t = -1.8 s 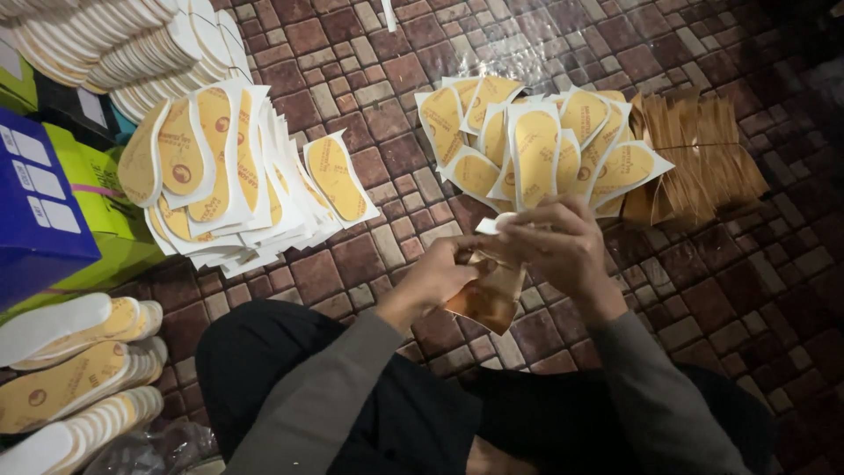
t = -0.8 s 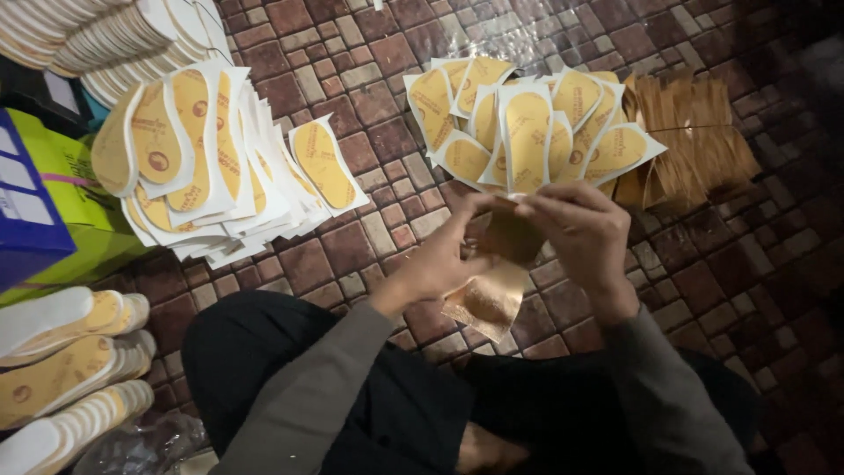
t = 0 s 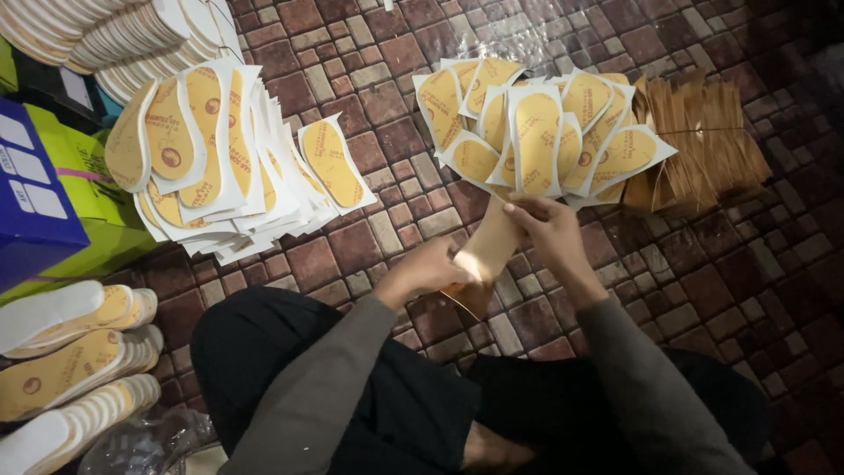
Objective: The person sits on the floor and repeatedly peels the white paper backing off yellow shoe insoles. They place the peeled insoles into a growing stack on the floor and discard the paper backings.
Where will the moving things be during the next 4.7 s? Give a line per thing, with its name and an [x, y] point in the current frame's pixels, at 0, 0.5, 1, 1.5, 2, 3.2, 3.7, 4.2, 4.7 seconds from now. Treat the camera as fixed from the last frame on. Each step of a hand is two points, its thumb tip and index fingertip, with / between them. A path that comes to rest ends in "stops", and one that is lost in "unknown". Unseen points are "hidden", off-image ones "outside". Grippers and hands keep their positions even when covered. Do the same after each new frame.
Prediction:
yellow insole on copper foil sheet: [485, 253] [481, 248] [472, 249] [467, 253] [472, 218] [519, 140] [490, 148] stops
yellow insole on copper foil sheet: [332, 165] [332, 165] [332, 165] [332, 165] [332, 165] [332, 165] [314, 149] [334, 153] [330, 154]
left hand: [475, 281]/[463, 262] [442, 269]/[438, 261] [450, 266]/[437, 266] [455, 259]/[441, 254] [453, 187]/[453, 194] [439, 181]/[431, 163] [365, 169]/[351, 152] [364, 167]/[355, 149] [369, 164]/[365, 152]
right hand: [500, 205]/[504, 199] [430, 244]/[440, 264] [444, 226]/[453, 243] [466, 186]/[476, 211] [484, 252]/[487, 241] [539, 140]/[553, 114] [357, 180]/[356, 151] [376, 193]/[374, 161] [368, 185]/[366, 152]

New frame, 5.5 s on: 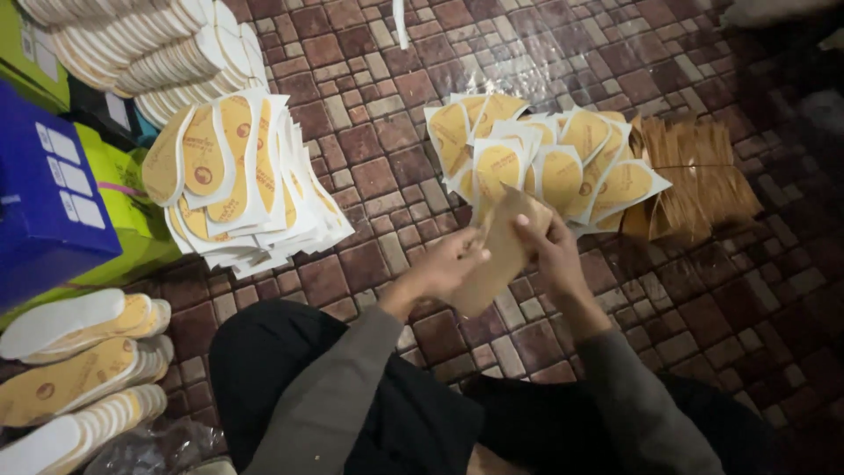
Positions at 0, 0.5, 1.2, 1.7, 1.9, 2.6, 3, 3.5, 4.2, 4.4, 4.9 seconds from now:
yellow insole on copper foil sheet: [498, 251] [497, 277] [485, 238] [512, 265] [499, 269] [504, 267] [501, 264] [494, 278] [476, 298] [476, 288] [472, 292]
left hand: [493, 249]/[492, 239] [492, 273]/[479, 217] [486, 260]/[489, 223] [497, 292]/[516, 269] [503, 290]/[512, 266] [506, 274]/[506, 273] [501, 273]/[500, 267] [475, 291]/[498, 270] [494, 308]/[454, 275] [478, 291]/[467, 296] [471, 283]/[456, 287]
right hand: [519, 220]/[522, 207] [512, 224]/[519, 214] [478, 276]/[475, 272] [518, 221]/[512, 205] [509, 237]/[493, 220] [510, 230]/[515, 200] [510, 247]/[511, 216] [504, 256]/[505, 224] [460, 252]/[468, 281] [472, 226]/[477, 249] [465, 237]/[477, 261]

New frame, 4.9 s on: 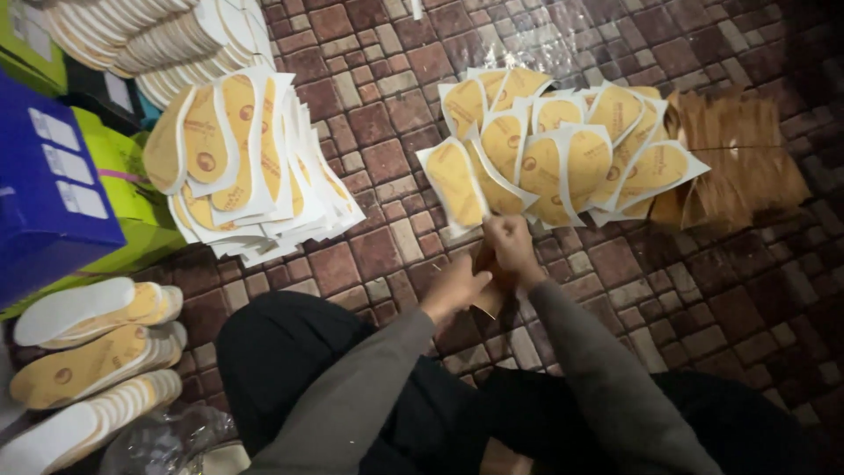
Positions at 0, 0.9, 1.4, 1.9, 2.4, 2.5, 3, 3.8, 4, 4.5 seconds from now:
yellow insole on copper foil sheet: [492, 277] [501, 257] [509, 249] [506, 190] [534, 243] [532, 246] [509, 226] [486, 283] [497, 271] [491, 284]
left hand: [490, 266]/[474, 269] [472, 265]/[466, 257] [508, 229]/[498, 204] [489, 201]/[486, 191] [505, 237]/[505, 223] [524, 242]/[516, 220] [503, 235]/[500, 209] [487, 281]/[470, 275] [470, 290]/[461, 282] [489, 286]/[472, 290]
right hand: [484, 217]/[497, 243] [503, 248]/[494, 239] [518, 241]/[515, 228] [534, 204]/[529, 206] [563, 188]/[561, 182] [564, 190]/[562, 181] [513, 259]/[507, 265] [487, 249]/[494, 246] [469, 243]/[472, 273] [480, 221]/[488, 246]

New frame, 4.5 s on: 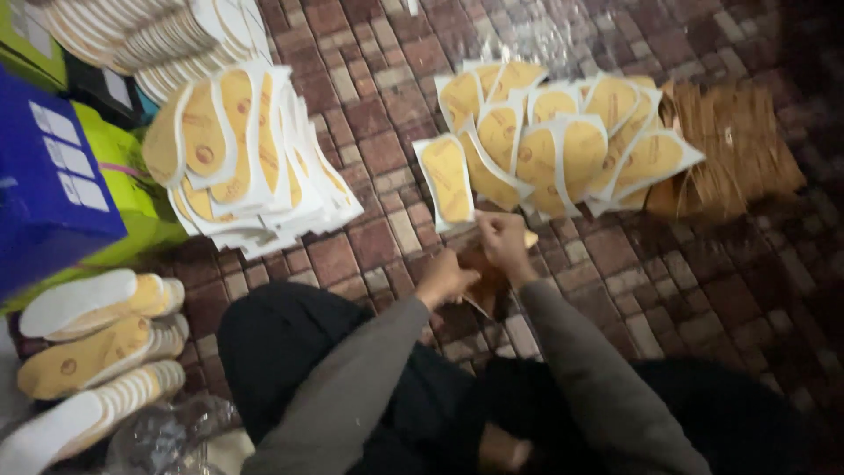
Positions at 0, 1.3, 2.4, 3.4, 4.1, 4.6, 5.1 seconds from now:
yellow insole on copper foil sheet: [488, 274] [511, 189] [542, 155] [532, 164] stops
yellow insole with narrow white rim: [165, 139] [165, 139] [165, 139] [160, 132] [185, 124] [186, 127] [182, 131]
yellow logo insole on white sheet: [204, 129] [204, 129] [204, 129] [205, 120] [229, 109] stops
left hand: [486, 276]/[470, 281] [475, 197]/[472, 165] [458, 178]/[456, 159] [186, 143]/[157, 151] [217, 149]/[164, 165] [226, 149]/[170, 162] [231, 140]/[193, 151]
right hand: [476, 212]/[485, 237] [502, 208]/[498, 192] [521, 148]/[555, 114] [208, 171]/[269, 132] [236, 163]/[289, 126] [234, 172]/[277, 132] [232, 172]/[268, 129]

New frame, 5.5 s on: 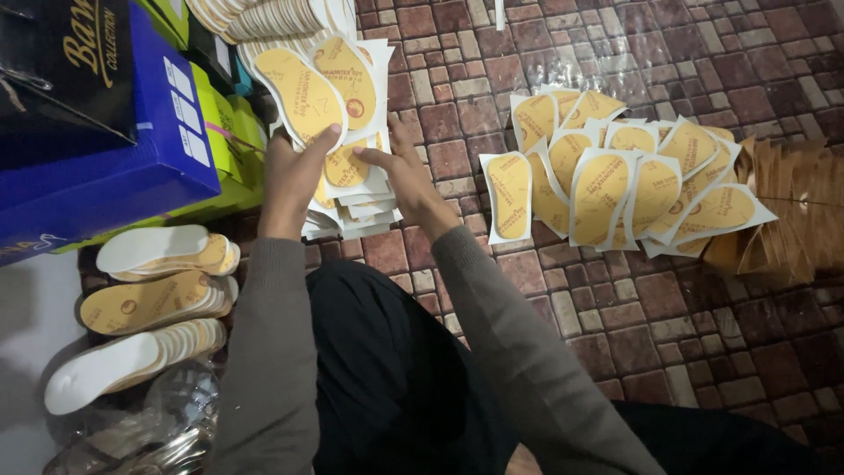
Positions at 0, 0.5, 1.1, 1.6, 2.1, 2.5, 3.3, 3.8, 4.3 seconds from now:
yellow insole on copper foil sheet: [508, 197] [508, 197] [508, 197] [508, 197] [508, 197] [520, 182] [558, 159] [655, 160] [638, 198]
stack of yellow insoles on white sheets: [343, 140] [362, 131] [483, 176] [488, 215] [480, 213] [462, 218] [476, 214] stops
yellow insole with narrow white rim: [301, 99] [320, 82] [442, 130] [454, 173] [439, 156] [438, 151] [459, 134] [551, 198] [666, 149]
yellow logo insole on white sheet: [347, 84] [369, 68] [493, 118] [501, 175] [484, 170] [485, 164] stops
left hand: [359, 125]/[321, 126] [358, 125]/[317, 118] [485, 176]/[451, 156] [496, 220]/[454, 208] [450, 199]/[431, 172] [448, 195]/[430, 173] [450, 176]/[443, 150] [534, 199]/[537, 172] [497, 184]/[471, 154]
right hand: [352, 151]/[377, 109] [367, 152]/[388, 102] [483, 195]/[512, 144] [474, 219]/[501, 185] [464, 227]/[494, 188] [503, 198]/[497, 185] [540, 196]/[552, 156] [598, 220]/[624, 167] [665, 173]/[659, 146]

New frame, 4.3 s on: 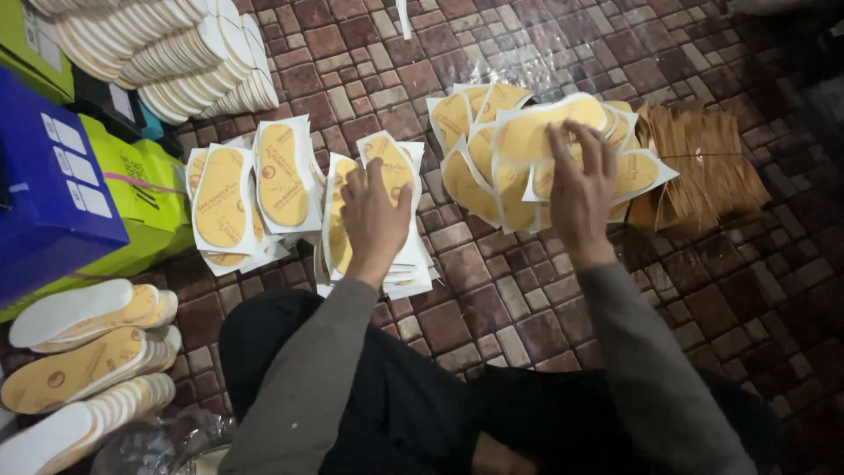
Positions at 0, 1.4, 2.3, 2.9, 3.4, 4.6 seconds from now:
yellow insole with narrow white rim: [550, 129] [579, 139] stops
yellow logo insole on white sheet: [389, 165] [537, 135] stops
yellow insole on copper foil sheet: [342, 214] [344, 192] [513, 252] [491, 220] [524, 251] [519, 260]
left hand: [409, 187]/[380, 162] [344, 198]/[321, 156] [508, 269]/[507, 231] [482, 216]/[488, 192] [521, 285]/[526, 246] [513, 275]/[504, 263]
right hand: [560, 150]/[548, 127] [535, 178]/[554, 146] [545, 184]/[537, 195] [480, 289]/[480, 288] [541, 194]/[538, 192] [539, 204]/[538, 167]

